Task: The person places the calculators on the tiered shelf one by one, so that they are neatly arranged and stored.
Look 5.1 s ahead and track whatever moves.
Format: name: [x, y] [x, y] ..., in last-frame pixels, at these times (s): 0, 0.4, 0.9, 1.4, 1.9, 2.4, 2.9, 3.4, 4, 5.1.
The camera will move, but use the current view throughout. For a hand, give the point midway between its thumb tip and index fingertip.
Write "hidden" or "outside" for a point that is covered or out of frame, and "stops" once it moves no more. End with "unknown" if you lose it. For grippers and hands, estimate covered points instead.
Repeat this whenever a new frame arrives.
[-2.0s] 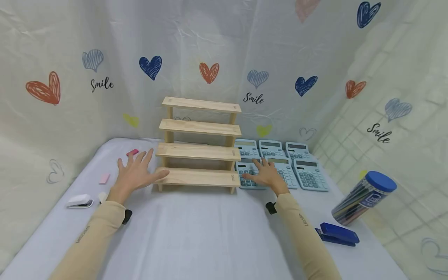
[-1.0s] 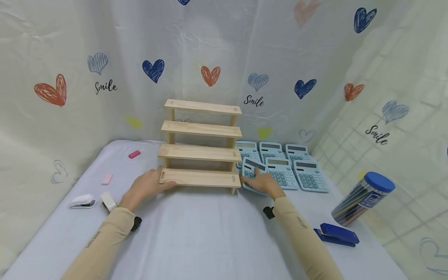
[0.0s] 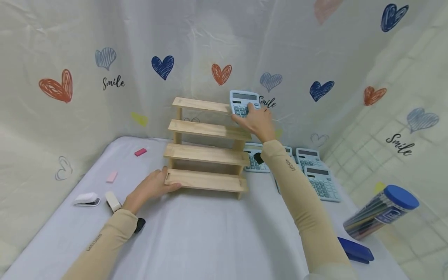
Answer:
light blue calculator: [245, 106] [226, 104] [199, 100] stops
light blue calculator: [279, 184] [279, 184] [279, 184] [279, 184] [279, 184] [292, 178] [288, 179] [285, 172] [274, 121] [231, 103]
right hand: [247, 110] [227, 104] [200, 103] [215, 106] [272, 149] [289, 179] [287, 183] [286, 174] [276, 126] [232, 105]

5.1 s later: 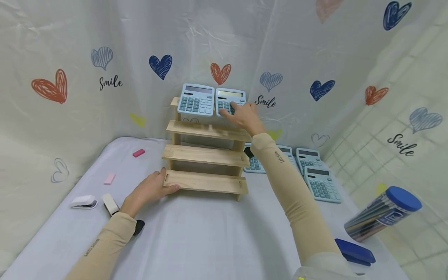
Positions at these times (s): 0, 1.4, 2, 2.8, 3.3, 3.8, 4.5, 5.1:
light blue calculator: [323, 185] [323, 185] [319, 181] [313, 174] [289, 155] [253, 141] [229, 135] [212, 127]
right hand: [231, 104] [317, 164] [321, 179] [311, 170] [291, 154] [259, 143] [234, 134] [216, 133]

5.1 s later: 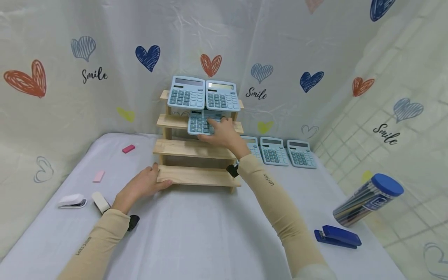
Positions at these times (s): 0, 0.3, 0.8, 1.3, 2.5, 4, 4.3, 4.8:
light blue calculator: [204, 121] [191, 121] [184, 119] stops
light blue calculator: [251, 148] [251, 148] [251, 148] [251, 148] [248, 150] [242, 133] [231, 132] [223, 124]
right hand: [208, 127] [196, 127] [189, 125] [219, 135] [247, 154] [246, 141] [235, 138] [224, 127]

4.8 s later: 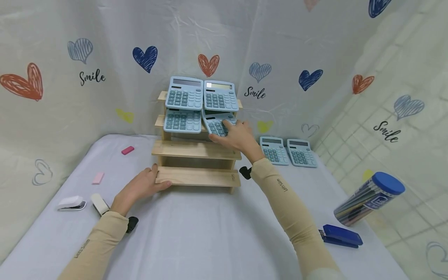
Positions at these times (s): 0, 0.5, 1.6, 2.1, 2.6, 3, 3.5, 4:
light blue calculator: [274, 151] [274, 151] [274, 149] [273, 149] [273, 151] [274, 156] [273, 161] [267, 162]
right hand: [222, 127] [219, 121] [274, 153] [277, 153] [277, 156] [277, 161] [276, 166] [274, 166]

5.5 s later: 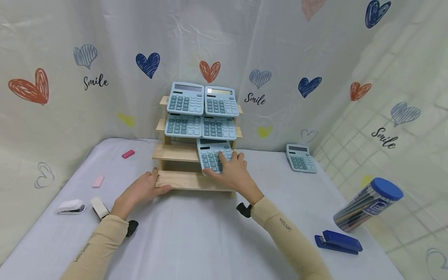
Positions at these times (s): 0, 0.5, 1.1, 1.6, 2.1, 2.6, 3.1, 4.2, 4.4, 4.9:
light blue calculator: [216, 157] [191, 153] [180, 151] stops
light blue calculator: [301, 159] [301, 159] [301, 159] [301, 159] [301, 159] [301, 157] [301, 157] [282, 154] [273, 156] [238, 167]
right hand: [218, 162] [196, 159] [189, 158] [225, 165] [272, 158] [300, 161] [304, 162] [286, 160] [278, 164] [245, 176]

